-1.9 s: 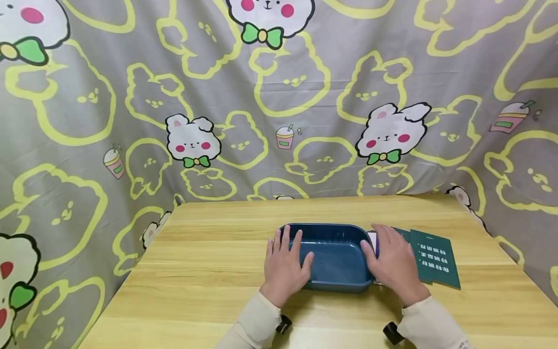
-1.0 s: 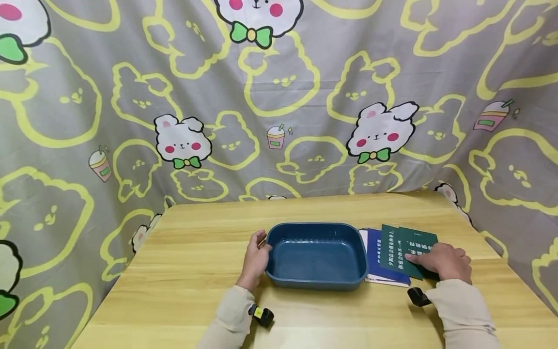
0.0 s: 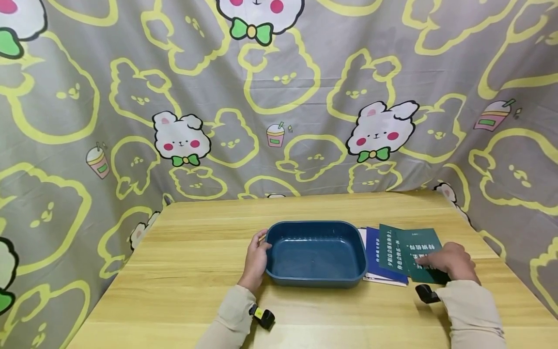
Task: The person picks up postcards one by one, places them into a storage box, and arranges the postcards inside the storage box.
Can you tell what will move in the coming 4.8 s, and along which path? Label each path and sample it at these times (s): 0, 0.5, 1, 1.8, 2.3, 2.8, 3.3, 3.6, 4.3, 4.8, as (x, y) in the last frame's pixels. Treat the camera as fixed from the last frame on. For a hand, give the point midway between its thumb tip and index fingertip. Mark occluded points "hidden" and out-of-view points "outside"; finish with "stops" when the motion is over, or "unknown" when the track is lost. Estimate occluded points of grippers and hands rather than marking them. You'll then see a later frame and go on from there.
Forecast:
green postcard with three short lines of white text: (422, 254) (422, 241) (407, 230) (380, 220) (374, 212) (343, 224) (325, 241) (317, 252) (313, 265) (316, 267)
right hand: (435, 260) (444, 238) (429, 227) (400, 214) (391, 205) (357, 215) (336, 233) (326, 244) (323, 259) (322, 252)

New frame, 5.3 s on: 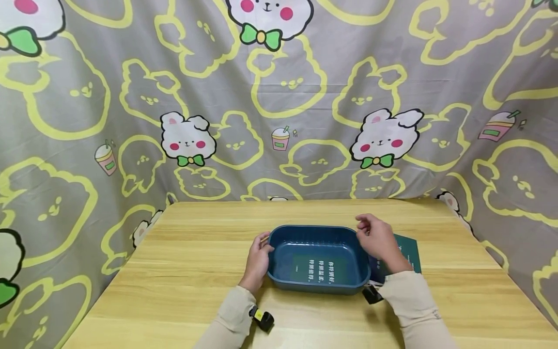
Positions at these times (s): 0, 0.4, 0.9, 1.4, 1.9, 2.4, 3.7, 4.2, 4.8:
green postcard with two long lines of white text: (408, 252) (395, 257) (399, 254) (406, 256) (407, 253) (404, 234) (384, 216) (370, 217) (348, 225)
right hand: (359, 227) (396, 233) (406, 253) (411, 258) (424, 245) (426, 232) (403, 215) (388, 213) (365, 217)

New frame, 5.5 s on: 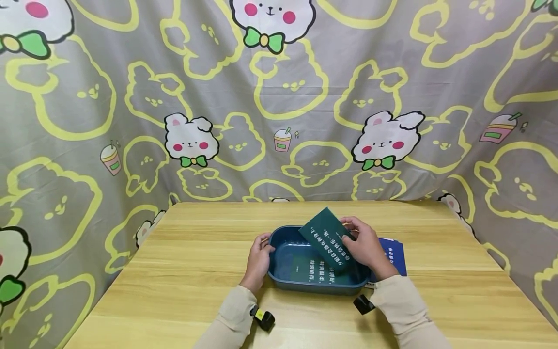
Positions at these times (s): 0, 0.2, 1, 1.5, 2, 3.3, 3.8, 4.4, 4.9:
green postcard with two long lines of white text: (330, 240) (325, 247) (320, 264) (317, 269) stops
blue postcard with three lines of small white text: (393, 255) (393, 255) (393, 255) (393, 255) (393, 255) (387, 255) (396, 241) (396, 219) (389, 210)
right hand: (343, 230) (337, 236) (326, 257) (326, 262) (344, 234) (399, 258) (406, 241) (418, 223) (405, 217)

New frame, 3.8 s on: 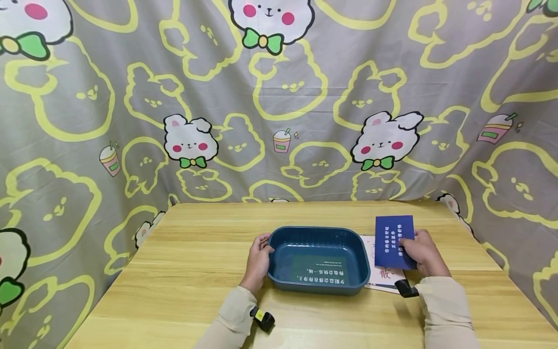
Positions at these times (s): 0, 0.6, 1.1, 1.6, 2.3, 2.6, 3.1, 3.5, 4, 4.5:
blue postcard with three lines of small white text: (395, 241) (395, 219) (388, 211) (378, 208) (346, 218) (331, 230) (321, 259) (316, 266) (317, 269) (320, 271)
pink postcard with red characters: (383, 272) (383, 272) (383, 272) (383, 272) (383, 272) (383, 272) (383, 272) (383, 272) (383, 272) (375, 263)
right hand: (405, 241) (418, 223) (404, 217) (394, 214) (364, 218) (348, 226) (329, 248) (324, 257) (326, 257) (378, 239)

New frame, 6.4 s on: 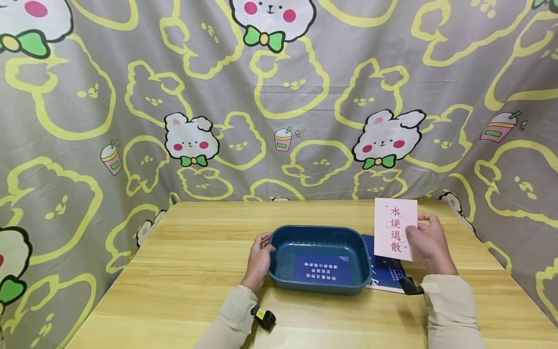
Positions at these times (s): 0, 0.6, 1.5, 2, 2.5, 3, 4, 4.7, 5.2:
pink postcard with red characters: (396, 229) (389, 223) (369, 223) (353, 228) (338, 237) (326, 248) (320, 266) stops
right hand: (415, 223) (408, 221) (387, 217) (369, 220) (351, 227) (337, 236) (325, 260) (371, 229) (390, 257)

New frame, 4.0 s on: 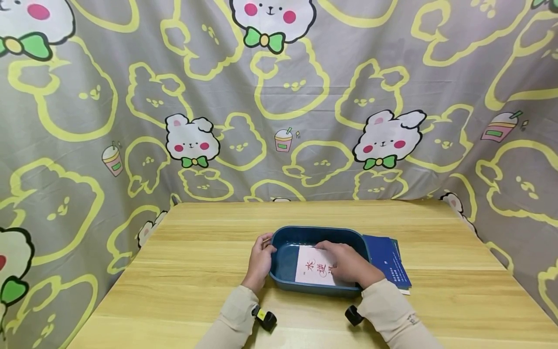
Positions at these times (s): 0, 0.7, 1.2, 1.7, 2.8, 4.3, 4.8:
blue postcard with large white calligraphy: (386, 261) (386, 261) (384, 260) (392, 254) (394, 230) (374, 221) (354, 228)
right hand: (325, 260) (372, 229) (391, 257) (403, 247) (410, 225) (391, 215) (372, 218)

